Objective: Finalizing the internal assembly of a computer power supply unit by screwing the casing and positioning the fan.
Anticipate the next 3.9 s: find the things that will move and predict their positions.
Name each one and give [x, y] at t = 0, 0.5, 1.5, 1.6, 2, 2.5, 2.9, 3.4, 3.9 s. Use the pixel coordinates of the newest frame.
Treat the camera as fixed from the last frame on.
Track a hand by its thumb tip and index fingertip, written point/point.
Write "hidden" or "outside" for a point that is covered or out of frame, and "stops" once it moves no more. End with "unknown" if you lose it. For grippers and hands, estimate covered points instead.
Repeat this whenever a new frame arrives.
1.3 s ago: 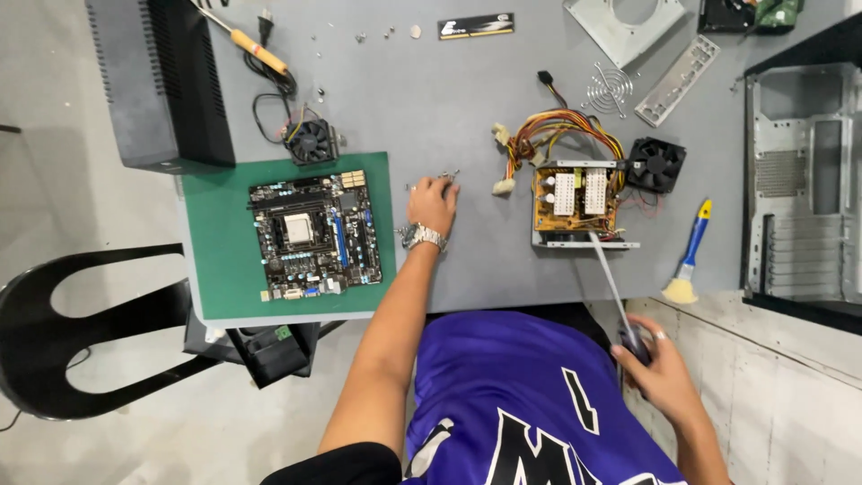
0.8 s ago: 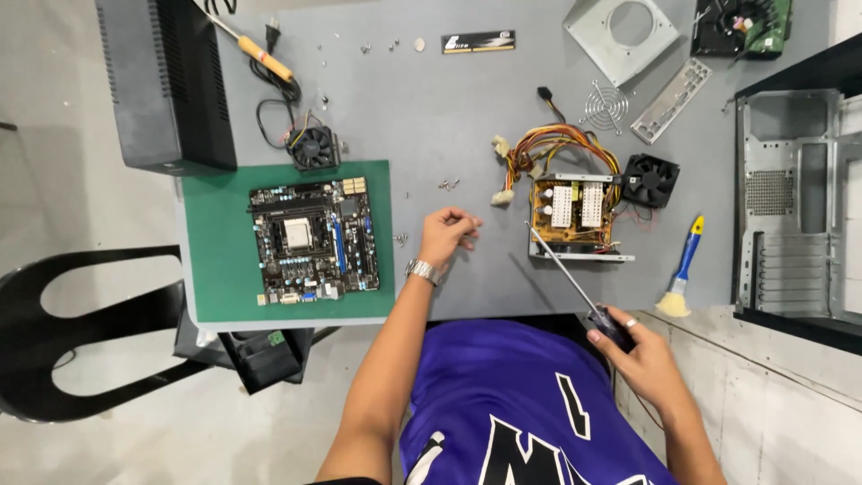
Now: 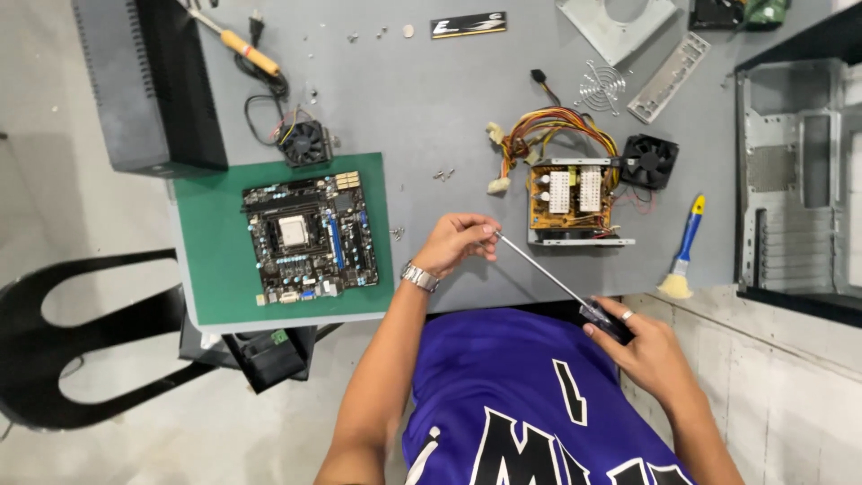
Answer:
long screwdriver with dark handle: [566, 288] [620, 331] [646, 317] [645, 314] [643, 311] [648, 309] [652, 311] [658, 331] [641, 329]
open power supply unit with colored cables: [571, 198] [571, 198] [602, 192] [602, 189] [605, 188] [603, 186] [604, 187] stops
small screw: [494, 232] [567, 265] [619, 240] [617, 239] [616, 236] [619, 237] [631, 242] [630, 247] [615, 247]
left hand: [493, 231]/[500, 230] [560, 254]/[560, 232] [593, 237]/[588, 213] [595, 238]/[589, 213] [595, 239]/[586, 214] stops
right hand: [591, 333]/[592, 301] [634, 373]/[641, 351] [648, 364]/[667, 348] [648, 364]/[666, 348] [647, 360]/[665, 344] [653, 356]/[666, 339] [657, 355]/[670, 358] [684, 348]/[647, 346] [649, 350]/[651, 351]

